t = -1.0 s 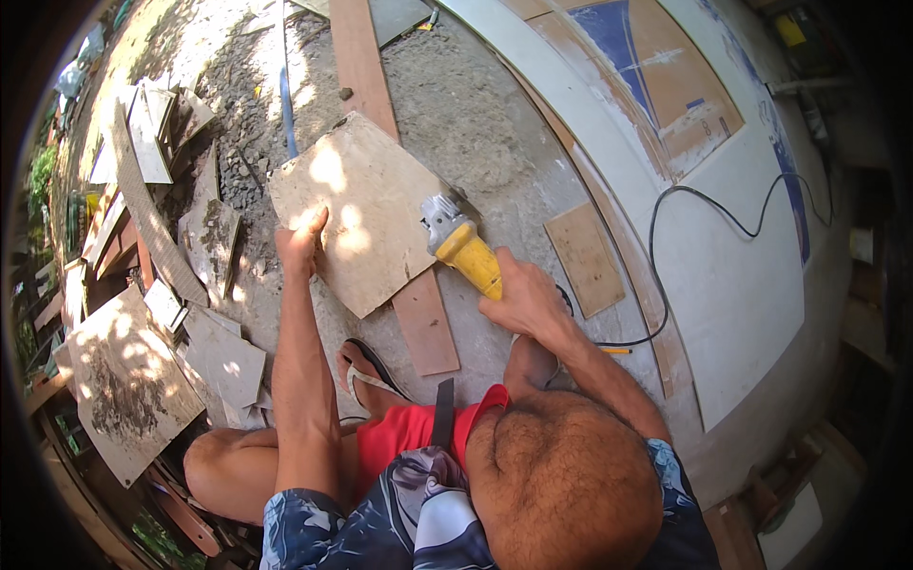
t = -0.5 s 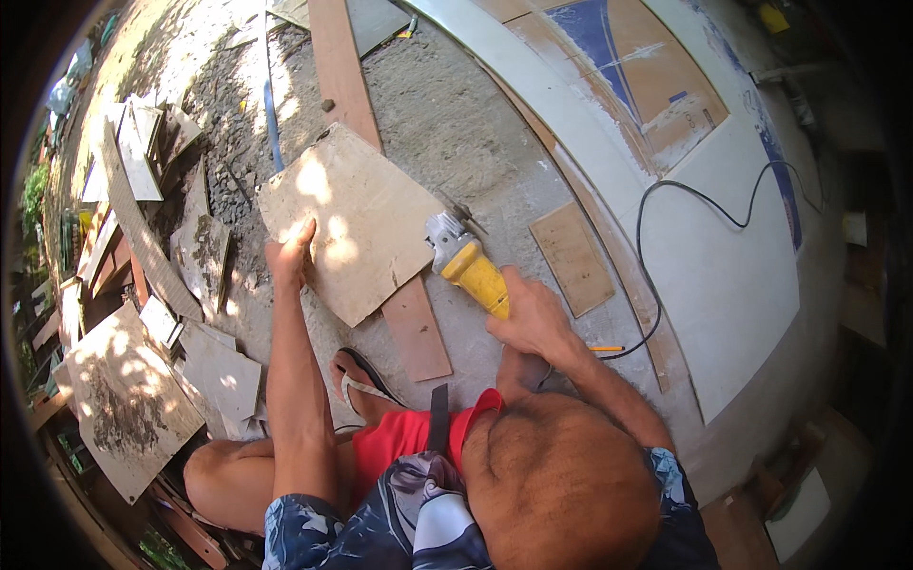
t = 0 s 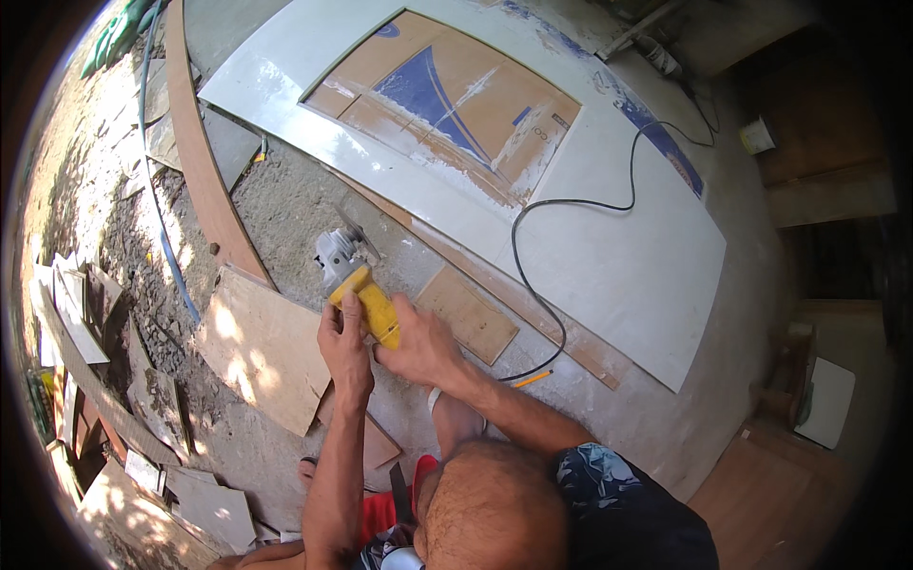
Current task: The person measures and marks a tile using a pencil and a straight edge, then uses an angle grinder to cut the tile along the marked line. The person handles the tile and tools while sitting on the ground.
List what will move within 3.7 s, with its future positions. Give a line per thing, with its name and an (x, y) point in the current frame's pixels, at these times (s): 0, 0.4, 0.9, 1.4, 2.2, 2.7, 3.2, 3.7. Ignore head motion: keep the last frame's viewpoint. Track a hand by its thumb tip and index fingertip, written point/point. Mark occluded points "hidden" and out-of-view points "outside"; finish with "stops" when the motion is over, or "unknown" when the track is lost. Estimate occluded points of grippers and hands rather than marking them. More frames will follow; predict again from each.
yellow angle grinder: (357, 288) (376, 276) (412, 243) (491, 85) (487, 96) (486, 97) (487, 103) (477, 107)
beige square tile: (265, 346) (265, 346) (265, 346) (259, 338) (284, 356) (262, 341) (277, 348) (287, 337)
left hand: (347, 295)/(355, 289) (389, 290)/(393, 288) (427, 285)/(418, 301) (328, 317)/(308, 300) (243, 294)/(232, 272) (375, 373)/(372, 345) (240, 392)/(224, 360) (264, 393)/(270, 402)
right hand: (382, 348)/(396, 308) (393, 339)/(408, 296) (426, 319)/(444, 280) (492, 128)/(520, 115) (488, 150)/(524, 125) (488, 155)/(526, 130) (495, 159)/(531, 134) (451, 311)/(452, 288)

